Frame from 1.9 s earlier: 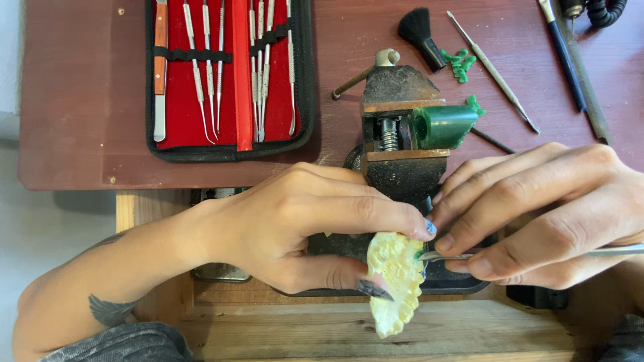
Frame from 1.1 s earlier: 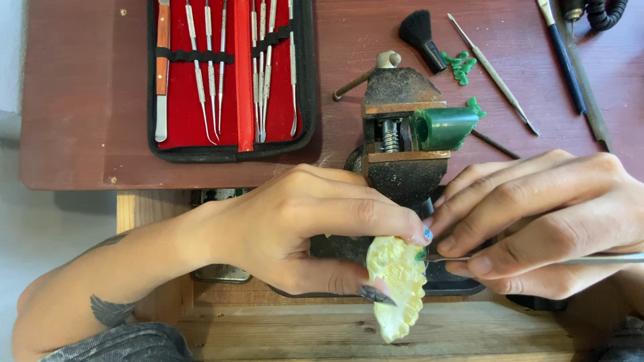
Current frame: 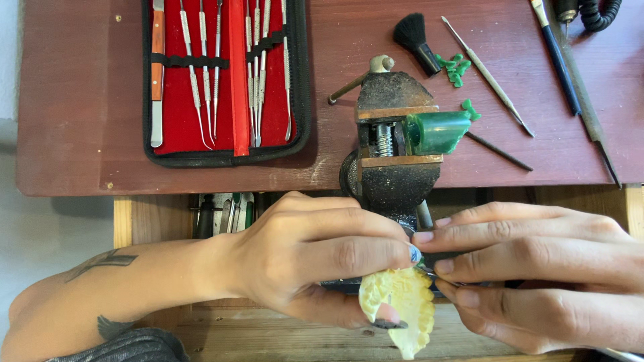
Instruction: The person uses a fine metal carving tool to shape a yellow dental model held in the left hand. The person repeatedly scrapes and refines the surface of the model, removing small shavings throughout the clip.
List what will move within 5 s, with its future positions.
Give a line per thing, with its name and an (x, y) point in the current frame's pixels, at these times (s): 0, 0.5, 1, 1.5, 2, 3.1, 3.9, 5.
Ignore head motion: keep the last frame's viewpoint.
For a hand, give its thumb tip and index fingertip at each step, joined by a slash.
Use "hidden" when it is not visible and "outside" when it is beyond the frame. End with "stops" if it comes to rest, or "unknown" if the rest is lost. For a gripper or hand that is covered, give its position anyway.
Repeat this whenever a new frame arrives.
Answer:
yellow dental model: (404, 305) (404, 305) (406, 306) (408, 306) (408, 306) (396, 280) (383, 275) (361, 276)
metal carving tool: (435, 279) (431, 270) (434, 271) (431, 271) (433, 270) (559, 287) (563, 320) (554, 283)
left hand: (395, 315)/(404, 257) (395, 317)/(401, 259) (399, 323)/(402, 261) (396, 324)/(406, 261) (396, 323)/(404, 258) (384, 296)/(391, 227) (353, 258)/(396, 255) (380, 319)/(390, 256)
right hand: (449, 287)/(463, 304) (450, 284)/(459, 298) (443, 299)/(469, 306) (443, 296)/(466, 305) (441, 292)/(467, 302) (477, 276)/(489, 271) (475, 305)/(479, 299) (470, 305)/(481, 297)

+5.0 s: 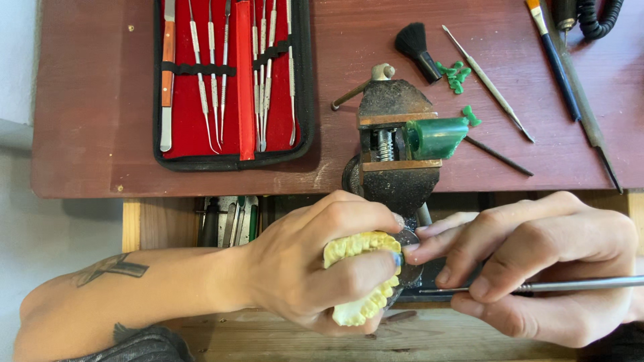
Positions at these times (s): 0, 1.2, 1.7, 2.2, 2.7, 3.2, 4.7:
metal carving tool: (548, 287) (523, 248) (524, 247) (525, 239) (535, 258) (557, 272) (551, 263)
left hand: (380, 320)/(389, 260) (399, 295)/(390, 253) (397, 290)/(389, 255) (385, 288)/(391, 253) (387, 291)/(395, 249) (389, 295)/(395, 252) (392, 297)/(399, 253)
right hand: (467, 308)/(478, 300) (436, 272)/(453, 261) (433, 271)/(450, 261) (435, 263)/(453, 252) (463, 278)/(458, 267) (468, 285)/(456, 277) (450, 275)/(456, 274)

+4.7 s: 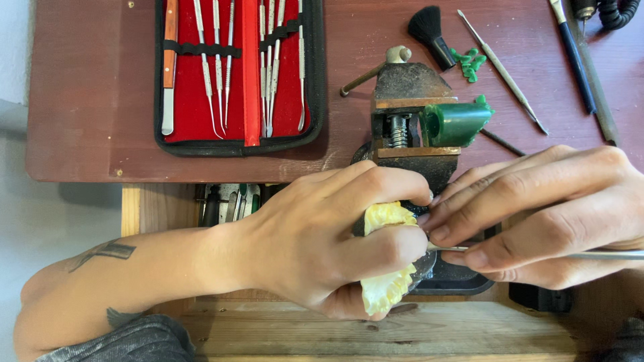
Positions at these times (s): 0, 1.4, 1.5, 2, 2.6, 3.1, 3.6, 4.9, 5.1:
metal carving tool: (579, 254) (568, 262) (568, 264) (573, 273) (583, 300) (585, 314) (592, 331) (597, 335) (586, 330)
left hand: (408, 287)/(416, 242) (398, 308)/(410, 243) (401, 299)/(407, 242) (404, 295)/(408, 241) (400, 296)/(407, 240) (398, 297)/(405, 242) (397, 303)/(404, 241) stops
right hand: (468, 266)/(474, 264) (487, 278)/(473, 264) (486, 278)/(469, 263) (481, 283)/(465, 267) (463, 283)/(461, 271) (461, 287)/(462, 273) (455, 284)/(462, 278) (459, 284)/(461, 282) (450, 279)/(460, 276)

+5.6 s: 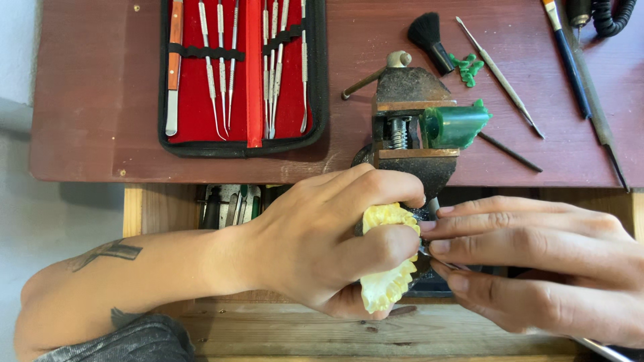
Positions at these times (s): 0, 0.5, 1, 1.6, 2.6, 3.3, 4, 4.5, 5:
metal carving tool: (586, 342) (585, 343) (544, 243) (538, 236) (539, 245) (538, 250) (539, 254) (540, 243) (552, 264)
left hand: (403, 298)/(405, 242) (400, 300)/(404, 241) (391, 308)/(406, 242) (398, 296)/(407, 241) (400, 298)/(404, 244) stops
right hand: (437, 273)/(462, 283) (436, 274)/(457, 283) (470, 265)/(479, 249) (454, 264)/(472, 250) (458, 269)/(469, 259) (449, 273)/(467, 264) (452, 280)/(463, 264) (455, 271)/(469, 259) (477, 280)/(476, 274)

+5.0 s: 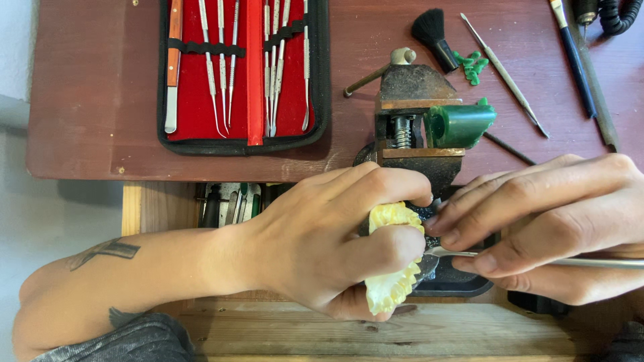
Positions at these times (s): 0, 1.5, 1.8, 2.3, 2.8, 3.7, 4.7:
left hand: (410, 297)/(412, 244) (409, 297)/(412, 244) (408, 300)/(409, 243) (414, 294)/(412, 242) (409, 300)/(412, 244) (407, 303)/(410, 245) (402, 314)/(424, 254)

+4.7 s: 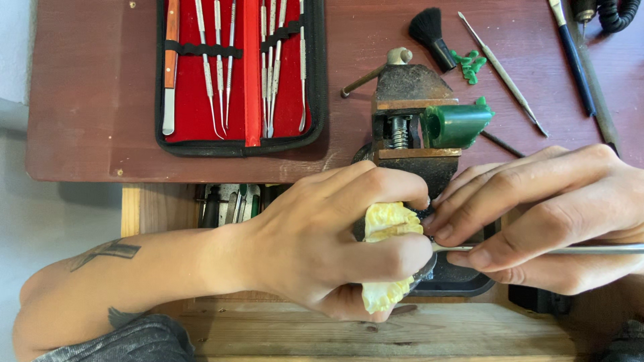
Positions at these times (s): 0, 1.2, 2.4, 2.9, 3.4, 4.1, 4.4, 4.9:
metal carving tool: (558, 250) (565, 252) (564, 260) (566, 262) (567, 260) (567, 260) (565, 255) (566, 273)
left hand: (396, 311)/(420, 252) (400, 308)/(420, 254) (399, 307)/(418, 252) (402, 306)/(420, 250) (401, 309)/(413, 243) (395, 309)/(414, 237) (403, 300)/(413, 242) (411, 267)/(417, 242)
right hand: (490, 270)/(480, 271) (486, 276)/(480, 271) (488, 273)/(479, 270) (493, 275)/(477, 273) (487, 272)/(473, 271) (482, 267)/(469, 267) (489, 268)/(488, 261) (467, 273)/(470, 272)

